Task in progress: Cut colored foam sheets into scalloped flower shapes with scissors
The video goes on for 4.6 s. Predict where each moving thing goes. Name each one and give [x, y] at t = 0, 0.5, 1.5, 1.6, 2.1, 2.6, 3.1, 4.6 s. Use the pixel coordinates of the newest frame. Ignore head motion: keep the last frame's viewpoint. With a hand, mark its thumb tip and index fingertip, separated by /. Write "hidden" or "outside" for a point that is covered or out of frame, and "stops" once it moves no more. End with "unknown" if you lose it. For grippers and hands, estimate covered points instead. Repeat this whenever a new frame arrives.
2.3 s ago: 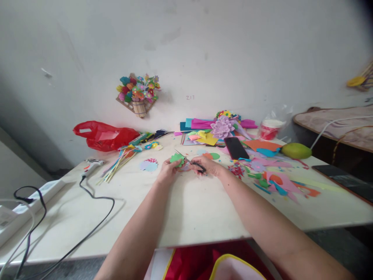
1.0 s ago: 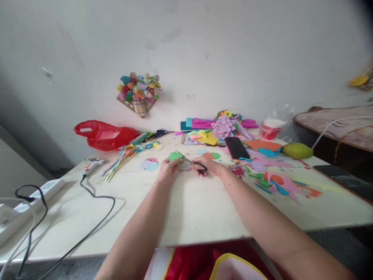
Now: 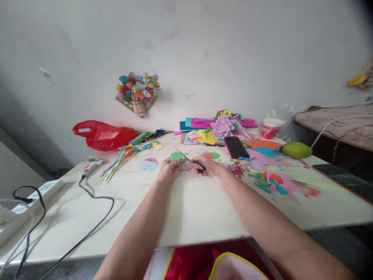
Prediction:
green scalloped foam piece: [177, 158] [177, 159] [176, 159] [176, 159] [178, 160] [177, 159] [178, 161] [184, 168]
left hand: [182, 160]/[180, 158] [182, 159]/[180, 157] [181, 159]/[178, 158] [181, 160]/[179, 158] [183, 161]/[182, 159] [182, 159]/[178, 161] [183, 160]/[180, 164] [188, 170]/[187, 171]
right hand: [188, 166]/[193, 169] [188, 165]/[193, 168] [188, 166]/[192, 171] [188, 167]/[193, 170] [188, 166]/[194, 170] [190, 167]/[195, 171] [189, 168]/[192, 168] [189, 166]/[190, 159]

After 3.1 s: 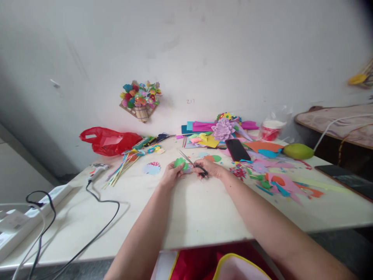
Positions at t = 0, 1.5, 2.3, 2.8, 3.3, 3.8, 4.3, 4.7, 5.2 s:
green scalloped foam piece: [181, 164] [186, 171] [185, 167] [179, 162] stops
left hand: [185, 163]/[182, 168] [191, 173]/[189, 175] [188, 169]/[188, 168] [182, 163]/[182, 162] stops
right hand: [191, 171]/[194, 171] [191, 169]/[191, 163] [189, 166]/[192, 161] [190, 167]/[194, 171] stops

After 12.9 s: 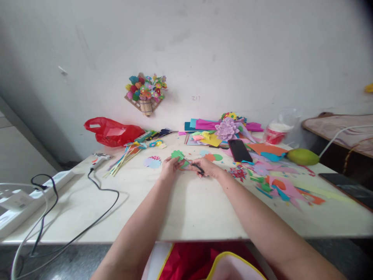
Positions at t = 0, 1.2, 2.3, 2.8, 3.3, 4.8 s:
green scalloped foam piece: [178, 157] [182, 160] [184, 161] [184, 161] [184, 161] [180, 161]

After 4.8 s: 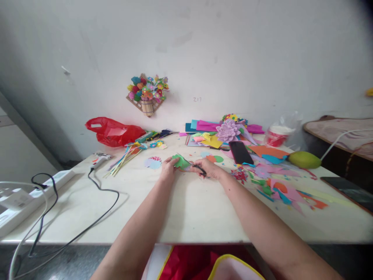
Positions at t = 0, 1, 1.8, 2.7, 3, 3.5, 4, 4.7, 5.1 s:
left hand: [180, 158]/[178, 158] [185, 160]/[184, 160] stops

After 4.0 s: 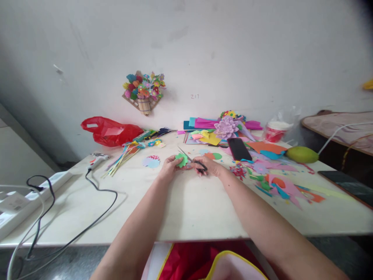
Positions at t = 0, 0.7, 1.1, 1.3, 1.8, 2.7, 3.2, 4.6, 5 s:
black-handled scissors: [192, 161] [192, 161] [192, 161] [191, 160] [191, 160] [191, 161] [191, 160] [197, 155] [198, 156]
green scalloped foam piece: [182, 160] [183, 160] [184, 161] [183, 161] [183, 160] [183, 160] [183, 160] [188, 165] [187, 162]
left hand: [184, 158]/[184, 159] [186, 158]/[184, 159] [185, 157]/[183, 159] [184, 156]/[183, 158] [184, 156]/[183, 158] [184, 156]/[182, 158] [183, 157]/[182, 158] [193, 163]/[189, 166] [192, 164]/[189, 163]
right hand: [189, 166]/[194, 168] [188, 164]/[193, 168] [188, 164]/[193, 168] [188, 163]/[193, 168] [187, 164]/[192, 167] [187, 163]/[192, 167] [187, 163]/[192, 167] [193, 162]/[193, 155] [195, 161]/[193, 154]

